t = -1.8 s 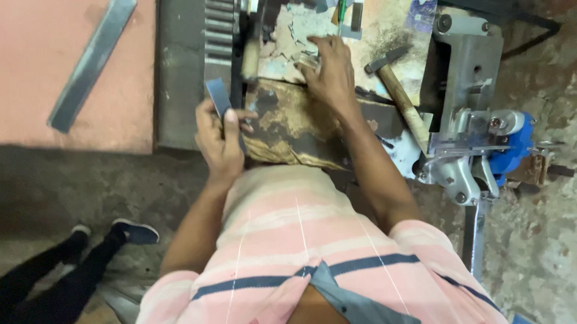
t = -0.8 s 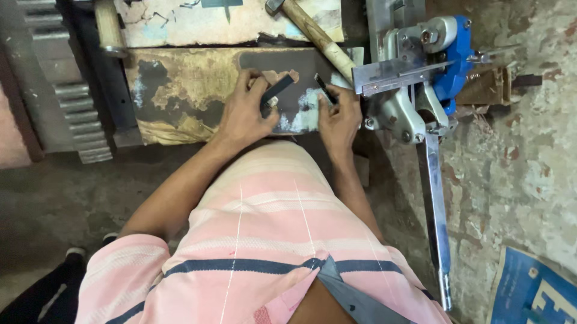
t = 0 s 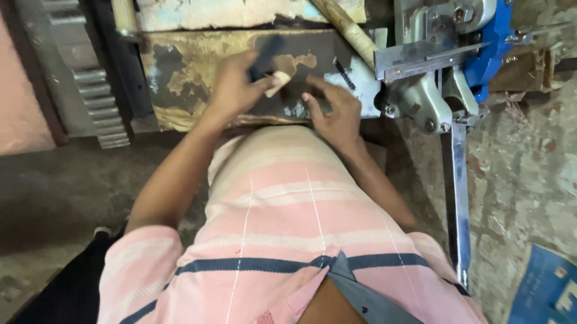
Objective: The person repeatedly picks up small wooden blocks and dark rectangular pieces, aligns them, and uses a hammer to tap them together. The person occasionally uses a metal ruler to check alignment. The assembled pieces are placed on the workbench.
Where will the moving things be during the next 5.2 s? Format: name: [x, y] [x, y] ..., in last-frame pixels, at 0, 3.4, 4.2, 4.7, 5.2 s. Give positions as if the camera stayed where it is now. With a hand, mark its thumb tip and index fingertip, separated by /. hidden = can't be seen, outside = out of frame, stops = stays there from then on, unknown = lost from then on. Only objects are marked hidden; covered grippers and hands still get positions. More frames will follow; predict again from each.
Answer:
dark flat metal strip: [265, 58] hidden hidden [342, 104] [315, 77]
small wooden block: [277, 83] [325, 40] [325, 40] [287, 70] [297, 74]
long steel cutter lever: [458, 207] [420, 223] [446, 179] [462, 197] [462, 197]
right hand: [307, 95]/[312, 81] [421, 280]/[434, 295] [430, 221]/[458, 218] [334, 109]/[344, 102] [319, 79]/[317, 68]

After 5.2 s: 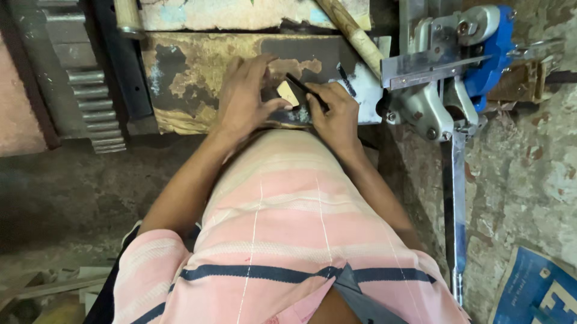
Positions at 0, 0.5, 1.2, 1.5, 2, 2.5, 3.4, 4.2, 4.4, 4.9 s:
dark flat metal strip: [307, 92] [308, 102] [311, 110] [332, 83] outside outside [307, 85] [308, 104] [297, 100] [53, 142]
small wooden block: [288, 94] [294, 91] [291, 90] [295, 93] [303, 98] [303, 98] [303, 98] [280, 87] [268, 92] [238, 127]
wooden-handled hammer: [350, 29] [350, 29] [350, 29] [350, 29] [350, 29] [350, 29] [350, 29] [350, 29] [350, 29] [282, 19]
long steel cutter lever: [455, 216] [455, 216] [455, 216] [455, 216] [434, 212] [441, 220] [439, 203] stops
left hand: [288, 104]/[272, 58] [293, 105]/[288, 77] [292, 107]/[290, 77] [339, 81]/[340, 81] outside outside [293, 107]/[280, 55] [285, 107]/[279, 76] [271, 110]/[277, 84] [77, 144]/[49, 146]
right hand: [310, 94]/[309, 83] [298, 107]/[308, 98] [315, 119]/[316, 109] [339, 118]/[346, 110] [436, 269]/[452, 277] [446, 267]/[459, 290] [317, 92]/[316, 80] [311, 110]/[313, 100] [305, 103]/[303, 98] [285, 34]/[303, 5]

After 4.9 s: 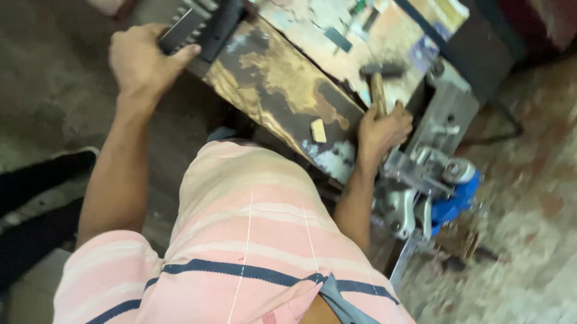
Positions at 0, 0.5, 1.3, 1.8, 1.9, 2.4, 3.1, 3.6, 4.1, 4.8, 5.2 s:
dark flat metal strip: [180, 31] [180, 39] [377, 153] [398, 159] [398, 160] [390, 153] [391, 151] [394, 170] [396, 186] [423, 190] [418, 190]
small wooden block: [318, 131] [318, 131] [318, 131] [318, 131] [318, 131] [318, 131] [318, 131] [318, 131] [318, 131] [406, 178] [408, 178]
wooden-handled hammer: [379, 97] [375, 104] [355, 225] [357, 226] [356, 223] [359, 218] [344, 214] [458, 190] [479, 177] stops
left hand: [195, 48]/[172, 30] [188, 53]/[177, 41] [375, 157]/[395, 134] [391, 166]/[405, 154] [391, 166]/[401, 154] [384, 159]/[400, 145] [377, 160]/[397, 142] [364, 182]/[391, 182] [393, 182]/[400, 177] [404, 186]/[416, 169] [406, 187]/[417, 169]
right hand: [373, 107]/[397, 101] [366, 111]/[364, 120] [351, 238]/[335, 229] [350, 234]/[336, 226] [347, 230]/[333, 223] [351, 228]/[335, 222] [335, 224]/[327, 215] [438, 203]/[455, 202] [410, 197]/[413, 187] [416, 190]/[427, 181] [412, 189]/[423, 183]

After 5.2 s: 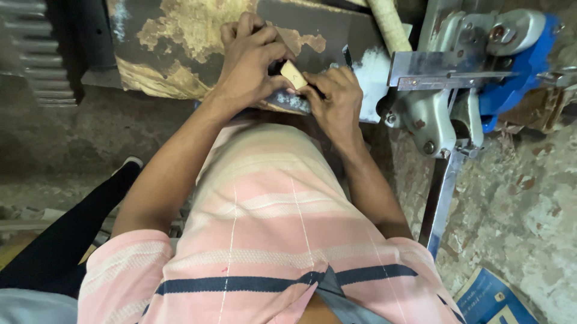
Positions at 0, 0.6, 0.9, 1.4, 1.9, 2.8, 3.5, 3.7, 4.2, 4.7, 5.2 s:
dark flat metal strip: [307, 86] [193, 180] outside [26, 45] [45, 58] [52, 63] [195, 65] [246, 61] [269, 59] [266, 77] [265, 75]
small wooden block: [293, 75] [167, 229] outside outside outside hidden [139, 60] [210, 50] [247, 67] [249, 76] [245, 76]
wooden-handled hammer: [388, 20] [388, 20] outside outside [77, 80] [68, 70] [372, 57] stops
left hand: [295, 89]/[292, 58] [202, 189]/[219, 174] outside [41, 69]/[45, 41] [50, 82]/[52, 42] [54, 85]/[56, 46] [202, 61]/[181, 37] [251, 62]/[232, 45] [251, 64]/[245, 53] [251, 71]/[239, 58] [257, 94]/[245, 50]
right hand: [302, 88]/[307, 74] [222, 158]/[202, 137] outside [229, 9]/outside [84, 107]/[57, 74] [116, 91]/[96, 63] [221, 96]/[233, 56] [240, 77]/[254, 44] [267, 84]/[276, 52] [269, 87]/[263, 65] [277, 86]/[269, 68]

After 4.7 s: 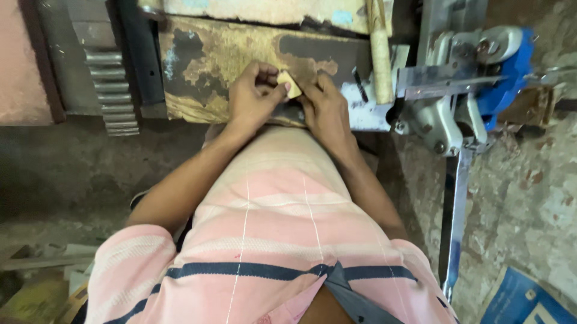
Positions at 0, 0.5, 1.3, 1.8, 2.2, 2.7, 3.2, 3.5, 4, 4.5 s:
dark flat metal strip: [299, 87] [297, 87] [312, 88] [314, 86] [316, 85] [322, 84] [322, 83] [321, 88] [313, 97] [364, 49]
small wooden block: [288, 85] [286, 86] [292, 84] [289, 86] [289, 80] [299, 81] [301, 84] [299, 81] [293, 86] hidden
thin black scribing blade: [360, 86] [360, 86] [300, 97] [293, 92] [339, 115] [312, 97] [309, 95] [399, 93] [351, 73] [351, 73]
left hand: [286, 85]/[275, 74] [290, 104]/[281, 67] [297, 95]/[293, 72] [282, 91]/[291, 76] [293, 88]/[292, 70] [294, 82]/[311, 73] [289, 80]/[307, 74] [292, 86]/[306, 77] [289, 91]/[308, 76] [357, 73]/[355, 70]
right hand: [302, 96]/[298, 77] [308, 96]/[301, 81] [305, 101]/[305, 88] [301, 98]/[299, 85] [327, 112]/[327, 102] [309, 96]/[313, 90] [306, 91]/[309, 85] [371, 77]/[383, 66] [313, 106]/[317, 91] [342, 97]/[359, 77]

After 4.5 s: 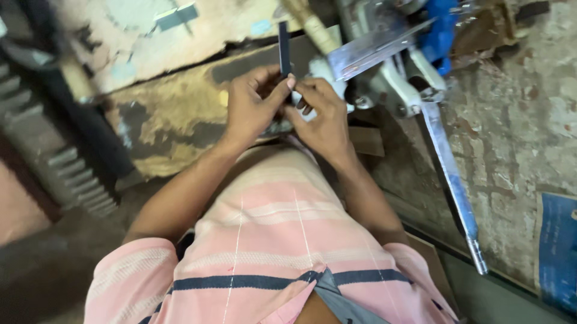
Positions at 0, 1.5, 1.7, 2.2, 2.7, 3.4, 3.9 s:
dark flat metal strip: [285, 56] outside outside hidden hidden [308, 108] [263, 102]
small wooden block: hidden [229, 98] [229, 98] [229, 98] [234, 96] [239, 93] [241, 96]
long steel cutter lever: [453, 184] [425, 203] [431, 210] [419, 206] [443, 165] [445, 170] [445, 170]
left hand: [290, 81]/[289, 76] outside outside outside [364, 47]/[360, 35] [253, 106]/[246, 70] [254, 102]/[222, 67]
right hand: [288, 108]/[292, 84] [450, 253]/[465, 268] [459, 265]/[476, 279] [452, 277]/[463, 278] [444, 212]/[459, 205] [305, 119]/[302, 109] [263, 104]/[263, 95]

